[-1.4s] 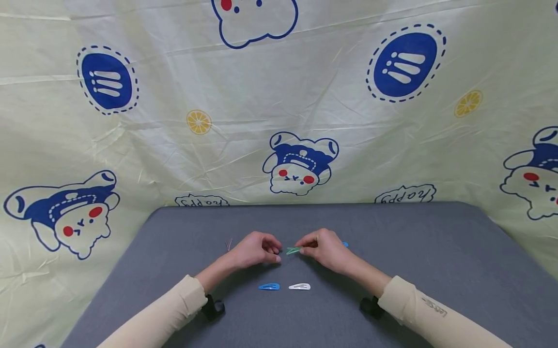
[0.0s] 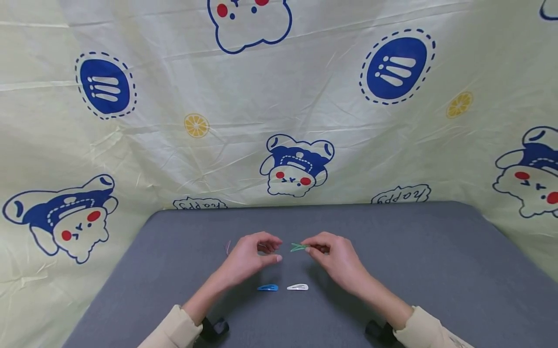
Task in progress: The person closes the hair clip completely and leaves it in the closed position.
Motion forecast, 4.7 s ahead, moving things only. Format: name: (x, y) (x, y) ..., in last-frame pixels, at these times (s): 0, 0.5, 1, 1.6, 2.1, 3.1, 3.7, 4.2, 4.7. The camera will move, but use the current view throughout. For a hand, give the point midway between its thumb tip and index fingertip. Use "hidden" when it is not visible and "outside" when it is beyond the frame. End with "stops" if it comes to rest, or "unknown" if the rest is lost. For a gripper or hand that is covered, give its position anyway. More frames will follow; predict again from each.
green snap hair clip: (299, 247) (302, 254) (306, 267) (306, 277) (302, 281) stops
left hand: (292, 250) (294, 256) (297, 269) (301, 276) (310, 284) stops
right hand: (313, 247) (316, 253) (321, 265) (322, 273) (318, 280) (317, 282) (317, 281) stops

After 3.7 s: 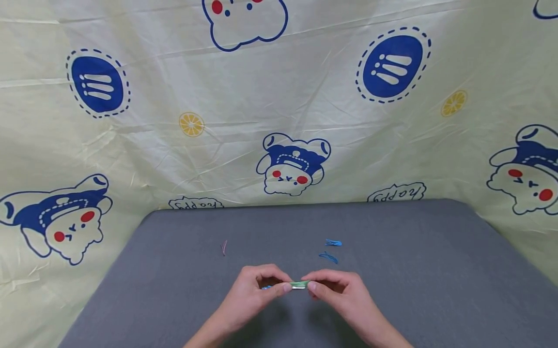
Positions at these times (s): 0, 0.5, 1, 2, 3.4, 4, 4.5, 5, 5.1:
green snap hair clip: (300, 284) (301, 282) (301, 281) (312, 273) (324, 280) stops
left hand: (303, 284) (304, 282) (303, 283) (315, 276) (325, 281) (326, 284) (326, 281) (324, 260) (324, 258)
right hand: (314, 279) (315, 277) (315, 276) (325, 273) (335, 279) (338, 283) (338, 282) (347, 262) (346, 259)

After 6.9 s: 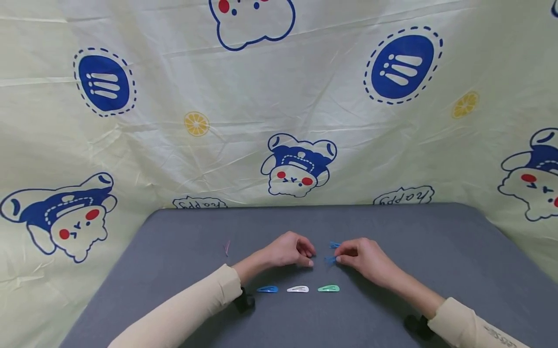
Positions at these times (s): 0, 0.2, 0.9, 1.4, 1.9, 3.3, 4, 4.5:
blue snap hair clip: (331, 260) (331, 257) (318, 254) (310, 257) (309, 263) (301, 284) (301, 285) (301, 296)
left hand: (323, 257) (322, 255) (310, 252) (303, 254) (300, 266) (307, 286) (306, 285) (305, 292)
right hand: (344, 256) (344, 254) (333, 252) (325, 254) (325, 260) (317, 284) (317, 283) (317, 292)

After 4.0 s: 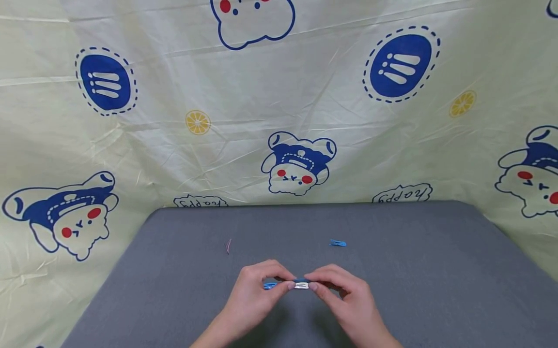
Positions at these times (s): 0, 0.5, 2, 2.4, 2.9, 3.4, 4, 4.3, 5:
blue snap hair clip: (302, 280) (302, 291) (301, 282) (299, 280) (288, 282) (277, 298) (269, 302) stops
left hand: (307, 281) (306, 288) (302, 281) (300, 280) (289, 283) (277, 298) (269, 301) stops
right hand: (317, 279) (317, 288) (314, 283) (311, 280) (301, 285) (290, 299) (284, 303) stops

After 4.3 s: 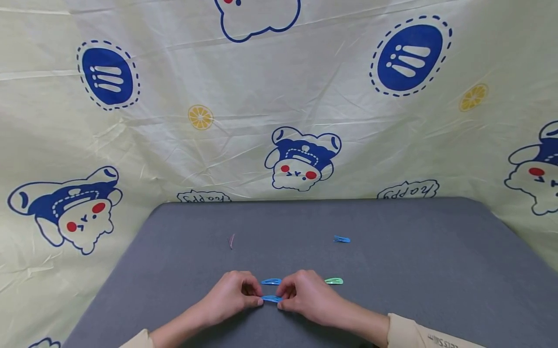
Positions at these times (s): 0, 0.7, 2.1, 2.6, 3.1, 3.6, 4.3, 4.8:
left hand: (273, 299) (273, 300) (294, 264) (305, 251) (323, 243) (335, 241) stops
right hand: (288, 301) (288, 301) (314, 276) (338, 258) (353, 246) (359, 241) (353, 236) (354, 239)

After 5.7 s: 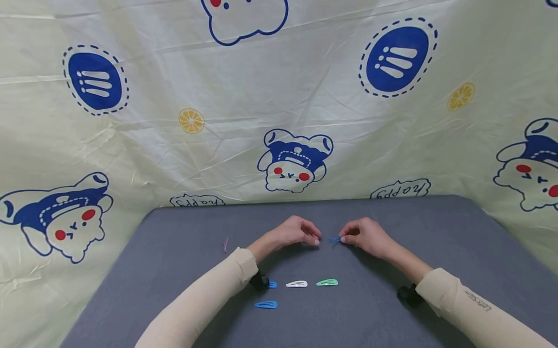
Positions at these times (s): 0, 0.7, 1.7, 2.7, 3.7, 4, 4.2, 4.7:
blue snap hair clip: (335, 240) (330, 235) (314, 237) (310, 261) (303, 270) stops
left hand: (329, 237) (319, 234) (307, 237) (299, 260) (311, 272) stops
right hand: (349, 237) (344, 233) (330, 237) (326, 258) (320, 269) stops

